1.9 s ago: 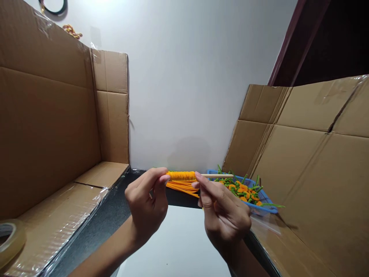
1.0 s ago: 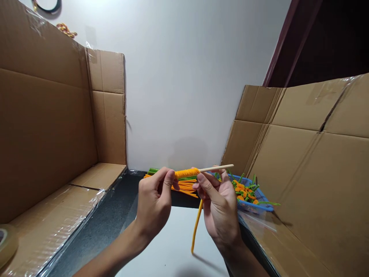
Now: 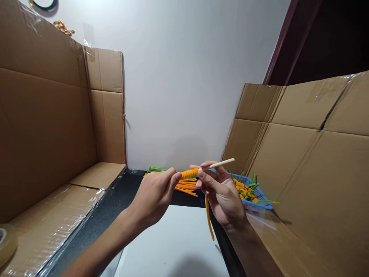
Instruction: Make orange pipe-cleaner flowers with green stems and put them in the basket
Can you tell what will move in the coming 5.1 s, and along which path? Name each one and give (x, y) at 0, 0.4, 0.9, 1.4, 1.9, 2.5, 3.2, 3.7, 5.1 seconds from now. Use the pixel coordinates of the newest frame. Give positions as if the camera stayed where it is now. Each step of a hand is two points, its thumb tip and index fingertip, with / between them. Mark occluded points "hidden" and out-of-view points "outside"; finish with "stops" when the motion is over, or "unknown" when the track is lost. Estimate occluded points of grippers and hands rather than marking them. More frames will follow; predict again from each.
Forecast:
orange pipe cleaner: (191, 173) (189, 178) (189, 185) (186, 204) (187, 172) (182, 169) (181, 167) (188, 203) (184, 199)
thin wooden stick: (205, 168) (206, 174) (207, 182) (192, 204) (196, 167) (189, 167) (188, 165) (198, 206) (193, 202)
left hand: (182, 174)/(170, 189) (180, 170)/(165, 187) (183, 182)/(169, 192) (179, 199)/(165, 212) (179, 171)/(173, 189) (173, 171)/(166, 183) (170, 169)/(163, 177) (176, 197)/(164, 202) (170, 193)/(160, 202)
right hand: (199, 170)/(203, 166) (198, 181)/(194, 168) (195, 188)/(190, 179) (193, 201)/(196, 208) (196, 176)/(195, 180) (191, 177)/(193, 189) (191, 178)/(190, 188) (193, 193)/(199, 197) (192, 190)/(198, 199)

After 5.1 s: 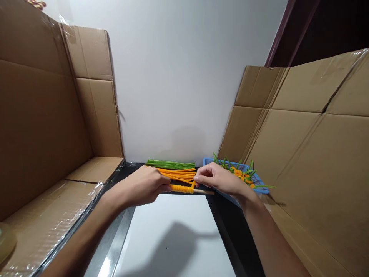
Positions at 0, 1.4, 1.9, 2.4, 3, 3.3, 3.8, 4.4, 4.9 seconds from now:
orange pipe cleaner: (183, 189) (186, 168) (190, 160) (188, 164) (188, 164) (188, 164) (187, 165) (185, 164) (189, 160)
thin wooden stick: (193, 191) (194, 166) (198, 157) (197, 160) (198, 159) (196, 159) (193, 162) (191, 162) (194, 157)
left hand: (169, 184)/(159, 193) (170, 173)/(163, 180) (176, 162)/(168, 176) (174, 164)/(163, 178) (178, 167)/(167, 181) (179, 166)/(167, 182) (179, 169)/(168, 179) (177, 169)/(165, 178) (179, 162)/(166, 175)
right hand: (191, 180)/(197, 188) (199, 165)/(199, 173) (206, 164)/(201, 165) (207, 157)/(202, 156) (200, 157)/(199, 155) (196, 158)/(196, 155) (198, 158)/(197, 169) (198, 158)/(198, 171) (200, 157)/(198, 168)

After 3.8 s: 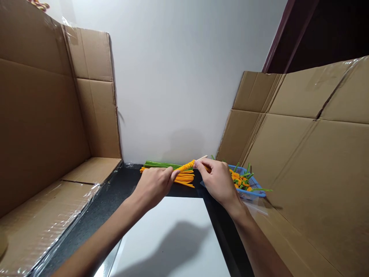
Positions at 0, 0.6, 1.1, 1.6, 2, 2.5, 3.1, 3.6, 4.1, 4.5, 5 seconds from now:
orange pipe cleaner: (185, 167) (183, 166) (187, 163) (187, 173) (188, 190) (184, 176) (190, 179) (183, 162) (192, 171) (183, 162) (180, 157)
thin wooden stick: (191, 164) (189, 164) (192, 159) (197, 169) (201, 189) (193, 176) (199, 178) (190, 160) (199, 169) (190, 162) (184, 156)
left hand: (177, 171)/(166, 181) (175, 171)/(163, 180) (177, 164)/(164, 177) (175, 169)/(159, 183) (175, 191)/(154, 194) (175, 179)/(165, 187) (178, 177)/(163, 187) (169, 163)/(159, 174) (178, 171)/(164, 181) (169, 158)/(156, 171) (165, 157)/(154, 170)
right hand: (196, 160)/(195, 171) (196, 161)/(196, 173) (198, 159)/(196, 170) (203, 171)/(202, 182) (200, 189)/(205, 193) (198, 173)/(197, 175) (203, 176)/(203, 176) (200, 164)/(203, 163) (197, 178)/(198, 178) (201, 175)/(193, 152) (197, 163)/(191, 156)

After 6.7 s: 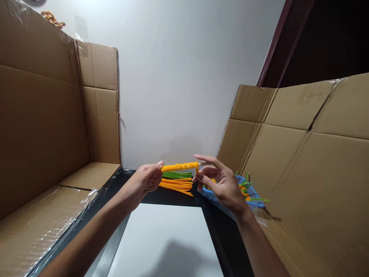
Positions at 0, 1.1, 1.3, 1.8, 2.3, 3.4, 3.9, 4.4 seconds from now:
orange pipe cleaner: (180, 166) (191, 169) (191, 168) (189, 172) (195, 194) (177, 171) (176, 175) (180, 175)
thin wooden stick: (186, 165) (194, 167) (195, 166) (193, 169) (202, 196) (184, 172) (183, 174) (186, 173)
left hand: (166, 161)/(151, 177) (177, 171)/(172, 193) (178, 170)/(169, 189) (174, 177)/(166, 190) (182, 183)/(163, 194) (160, 161)/(149, 177) (166, 173)/(152, 181) (170, 178)/(155, 186)
right hand: (196, 174)/(194, 155) (208, 164)/(205, 163) (208, 163)/(208, 161) (204, 165)/(208, 164) (213, 187)/(214, 185) (197, 178)/(186, 170) (197, 187)/(184, 178) (206, 180)/(199, 171)

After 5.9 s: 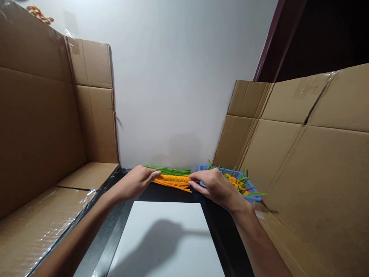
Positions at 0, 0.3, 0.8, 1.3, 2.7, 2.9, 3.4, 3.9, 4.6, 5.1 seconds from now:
thin wooden stick: (183, 179) (178, 179) (183, 180) (180, 182) (176, 180) (176, 180) (178, 180) (180, 182) (176, 179) (176, 182)
left hand: (162, 174)/(148, 184) (158, 172)/(144, 183) (166, 183)/(158, 190) (168, 184)/(161, 189) (168, 180)/(164, 177) (170, 178)/(159, 183) (165, 178)/(161, 185) (169, 181)/(165, 189) (173, 178)/(166, 184) (176, 182)/(169, 193)
right hand: (191, 180)/(189, 182) (184, 180)/(183, 185) (188, 179)/(187, 181) (181, 183)/(178, 182) (176, 185)/(174, 183) (179, 182)/(175, 182) (181, 183)/(178, 182) (179, 186)/(177, 185) (183, 183)/(175, 185) (185, 187)/(174, 189)

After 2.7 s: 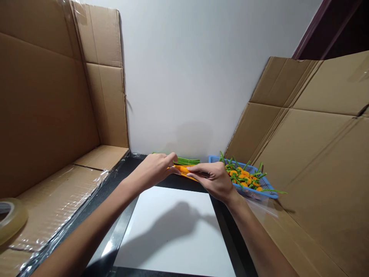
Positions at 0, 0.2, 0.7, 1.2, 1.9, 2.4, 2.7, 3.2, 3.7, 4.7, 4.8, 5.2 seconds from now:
orange pipe cleaner: (182, 168) (182, 166) (186, 168) (190, 171) (184, 168) (188, 170) (185, 175) (186, 178) (182, 172) hidden hidden hidden
thin wooden stick: (188, 169) (188, 168) (191, 169) (193, 172) (189, 168) (188, 171) (187, 174) (186, 179) (184, 187) (182, 196) (184, 203) (203, 194)
left hand: (180, 169)/(175, 165) (182, 166)/(170, 170) (177, 166)/(172, 173) (182, 170)/(176, 177) (186, 166)/(178, 171) (190, 171)/(182, 181) (192, 175)/(181, 186) (191, 177)/(181, 189) (187, 169)/(180, 182) (181, 198)/(176, 198) (172, 202)/(168, 202) (183, 193)/(183, 182)
right hand: (188, 174)/(186, 172) (192, 171)/(188, 170) (195, 173)/(192, 172) (193, 175)/(191, 174) (197, 173)/(189, 174) (201, 177)/(189, 178) (194, 179)/(185, 182) (188, 179)/(186, 188) (184, 175)/(181, 175) (183, 193)/(194, 210) (191, 200)/(202, 218) (212, 199)/(214, 207)

